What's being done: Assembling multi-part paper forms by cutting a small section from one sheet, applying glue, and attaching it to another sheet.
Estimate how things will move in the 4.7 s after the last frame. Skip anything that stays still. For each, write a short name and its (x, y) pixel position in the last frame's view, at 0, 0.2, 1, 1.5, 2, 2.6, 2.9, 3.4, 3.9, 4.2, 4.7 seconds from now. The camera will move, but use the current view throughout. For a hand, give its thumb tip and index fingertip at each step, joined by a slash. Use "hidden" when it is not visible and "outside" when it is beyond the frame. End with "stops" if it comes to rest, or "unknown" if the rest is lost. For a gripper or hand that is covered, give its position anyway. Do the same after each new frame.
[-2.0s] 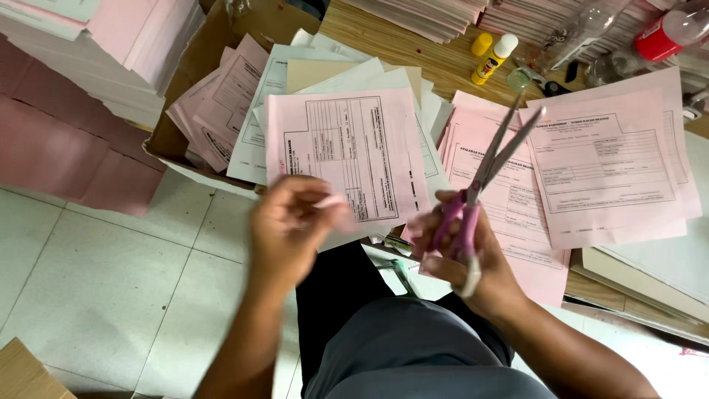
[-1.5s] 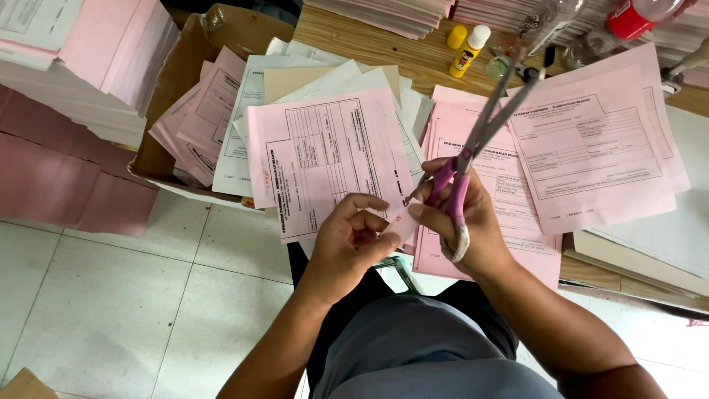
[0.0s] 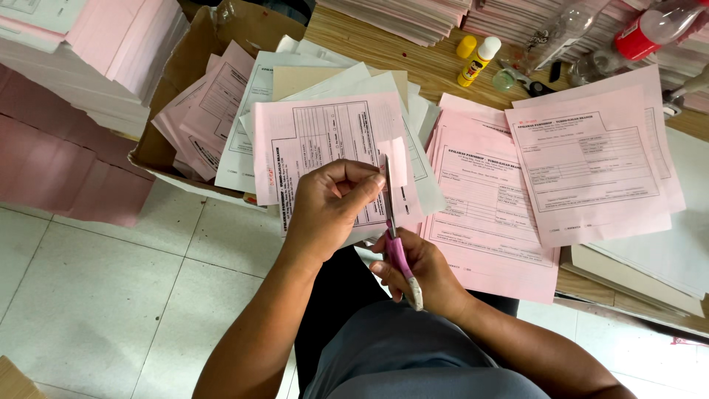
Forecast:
purple-handled scissors: (392, 231) (392, 232) (416, 259) (414, 255) (389, 118) (380, 128) stops
yellow glue stick: (477, 62) (477, 62) (477, 62) (477, 62) (477, 62) (477, 62) (476, 57) (427, 45) (329, 130) stops
small pink numbered paper slip: (381, 170) (382, 171) (364, 220) (365, 221) (352, 186) (340, 154) (335, 141) (332, 149) (322, 156) stops
blank pink paper offcut: (397, 161) hidden hidden hidden (349, 182) stops
left hand: (383, 181)/(381, 180) (384, 181)/(383, 180) (355, 230)/(357, 226) (352, 229)/(357, 227) (322, 144)/(322, 147) (335, 142)/(323, 151) (332, 140)/(324, 149) (301, 152)/(313, 143) (305, 165)/(316, 161) stops
right hand: (373, 266)/(376, 251) (374, 270)/(376, 254) (412, 303)/(406, 284) (413, 297)/(406, 280) (411, 153)/(406, 117) (497, 70)/(532, 42) (459, 73)/(494, 47) (429, 60)/(433, 32) (324, 142)/(334, 125) stops

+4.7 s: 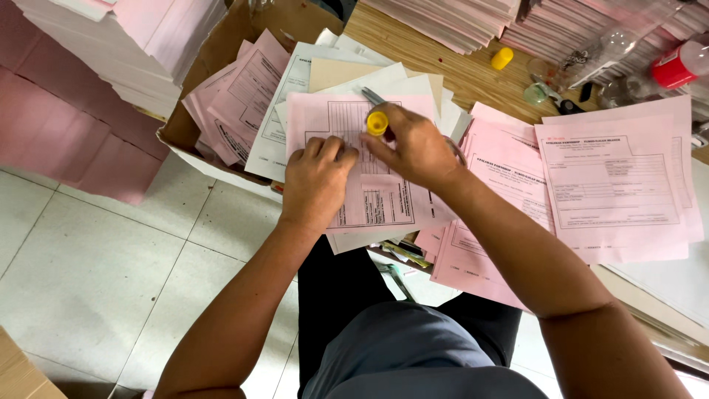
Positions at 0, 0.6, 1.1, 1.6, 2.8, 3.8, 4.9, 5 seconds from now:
yellow glue stick: (378, 124) (363, 130) (469, 93) (540, 157) (562, 145) (537, 145) (532, 86) (532, 86)
small pink numbered paper slip: (360, 154) (339, 150) hidden hidden (498, 161) stops
left hand: (341, 162)/(352, 157) (327, 163)/(337, 146) (336, 161)/(350, 140) (481, 140)/(498, 125) (491, 154)/(504, 131) (491, 159)/(500, 132) (358, 193)/(361, 177) (368, 206)/(369, 189)
right hand: (367, 135)/(376, 122) (351, 144)/(362, 127) (479, 83)/(477, 71) (555, 152)/(559, 150) (567, 151)/(584, 130) (507, 163)/(547, 127) (526, 94)/(577, 65) (515, 108)/(565, 80)

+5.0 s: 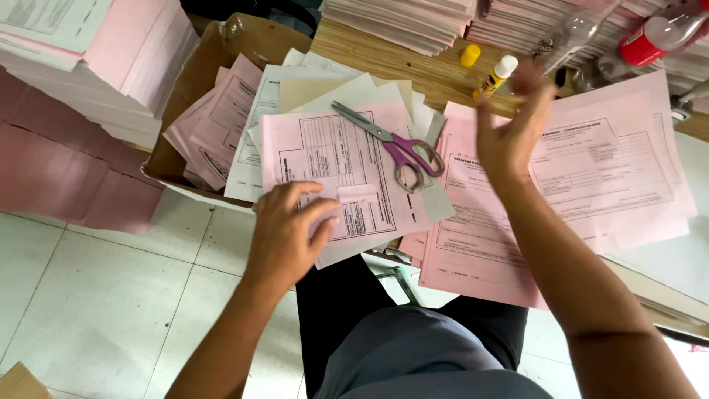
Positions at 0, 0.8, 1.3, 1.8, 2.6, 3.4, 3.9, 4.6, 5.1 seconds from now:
purple-handled scissors: (388, 137) (390, 122) (400, 58) stops
blank pink paper offcut: (356, 193) (348, 152) (342, 159) hidden hidden hidden hidden hidden hidden
pink form with cut corner: (343, 173) (344, 175) (333, 176) (217, 121) (229, 127) stops
pink printed form: (600, 171) (600, 171) (600, 171) (600, 171) (600, 171) (600, 171) (564, 216) (535, 228) (535, 228)
pink printed form: (667, 141) (667, 141) (667, 141) (667, 141) (667, 141) (667, 141) (667, 141) (621, 168) (647, 253)
white printed form: (354, 247) (354, 247) (354, 247) (354, 247) (354, 247) (376, 168) (375, 168) (395, 185) (408, 140)
left hand: (337, 216)/(337, 199) (325, 163)/(312, 141) (291, 197)/(280, 193) (191, 158)/(190, 155) (389, 252)/(378, 212) (369, 242)/(373, 228) (365, 233)/(368, 225) (358, 220)/(363, 185) (361, 192)/(389, 163)
right hand: (476, 102)/(517, 70) (413, 146)/(399, 128) (417, 115)/(413, 93) (508, 238)/(513, 203) (526, 296)/(516, 285) (622, 261)/(625, 222) (547, 281)/(539, 278) (655, 228)/(658, 223) (684, 326)/(665, 294)

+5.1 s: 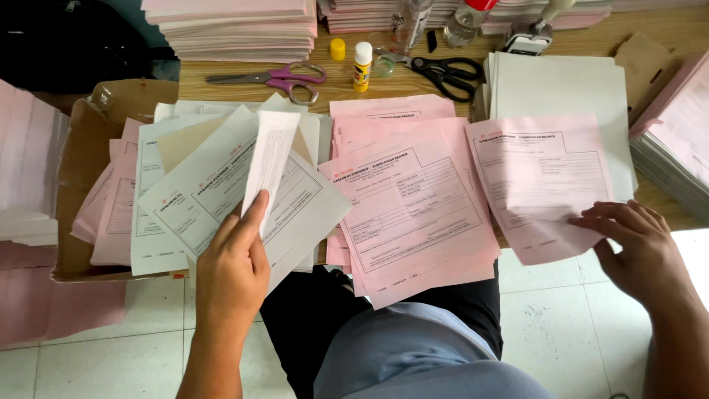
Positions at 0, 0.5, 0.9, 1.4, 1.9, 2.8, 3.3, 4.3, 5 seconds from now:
pink printed form: (408, 214) (405, 218) (404, 221) (402, 225) (407, 222) (408, 213) (382, 234) (121, 185) (320, 208)
pink printed form: (539, 186) (414, 211) (436, 187) (316, 81) (231, 157) (184, 203) (239, 122) hidden hidden
pink printed form: (416, 201) (416, 201) (416, 201) (416, 201) (416, 201) (416, 201) (416, 201) (415, 210) (458, 236)
white printed form: (269, 166) (276, 108) (378, 184) (258, 110) (301, 188) (273, 198) (206, 167) (233, 162) (398, 216)
white printed form: (227, 194) (227, 194) (227, 194) (227, 194) (227, 194) (165, 217) (189, 194) (148, 233) (321, 264)
left hand: (248, 231)/(261, 195) (277, 175)/(313, 144) (385, 256)/(400, 233) (186, 211)/(209, 210) (290, 256)/(291, 250) (294, 270)/(279, 272) (244, 239)/(253, 209) (274, 250)/(263, 233) (416, 296)/(403, 279)
right hand: (602, 237)/(575, 214) (472, 237)/(437, 231) (434, 246)/(444, 231) (448, 288)/(436, 264) (451, 282)/(436, 266) (463, 264)/(450, 257) (445, 280)/(421, 269) (443, 279)/(427, 261) (437, 278)/(437, 279)

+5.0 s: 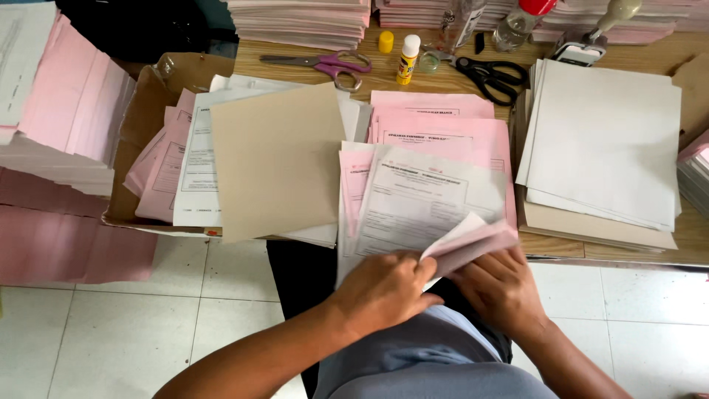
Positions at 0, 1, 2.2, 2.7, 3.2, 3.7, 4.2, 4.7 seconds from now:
pink printed form: (354, 183) (201, 160) hidden hidden hidden hidden hidden hidden
white printed form: (427, 205) (280, 160) (437, 137) (441, 135) (393, 125) hidden hidden hidden
tan cardboard backing sheet: (279, 161) (327, 205) hidden hidden hidden (344, 100) (297, 42) outside
left hand: (434, 283)/(423, 265) (295, 229)/(299, 208) (340, 144)/(331, 120) (352, 148)/(348, 124) (312, 136)/(315, 125) (297, 174)/(268, 133) (251, 157)/(248, 144) (280, 159)/(280, 149)
right hand: (457, 270)/(457, 271) (446, 264)/(452, 249) (482, 149)/(500, 125) (456, 148)/(479, 127) (467, 163)/(437, 150) (417, 147)/(411, 131) (395, 87)/(396, 70) outside

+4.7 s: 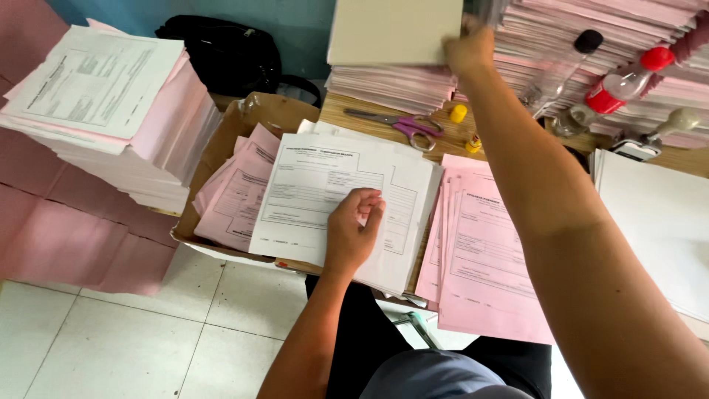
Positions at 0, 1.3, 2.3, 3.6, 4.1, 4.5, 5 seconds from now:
left hand: (381, 204)/(381, 195) (383, 200)/(376, 194) (324, 181)/(325, 178) unknown
right hand: (448, 37)/(455, 19) outside outside outside outside outside outside

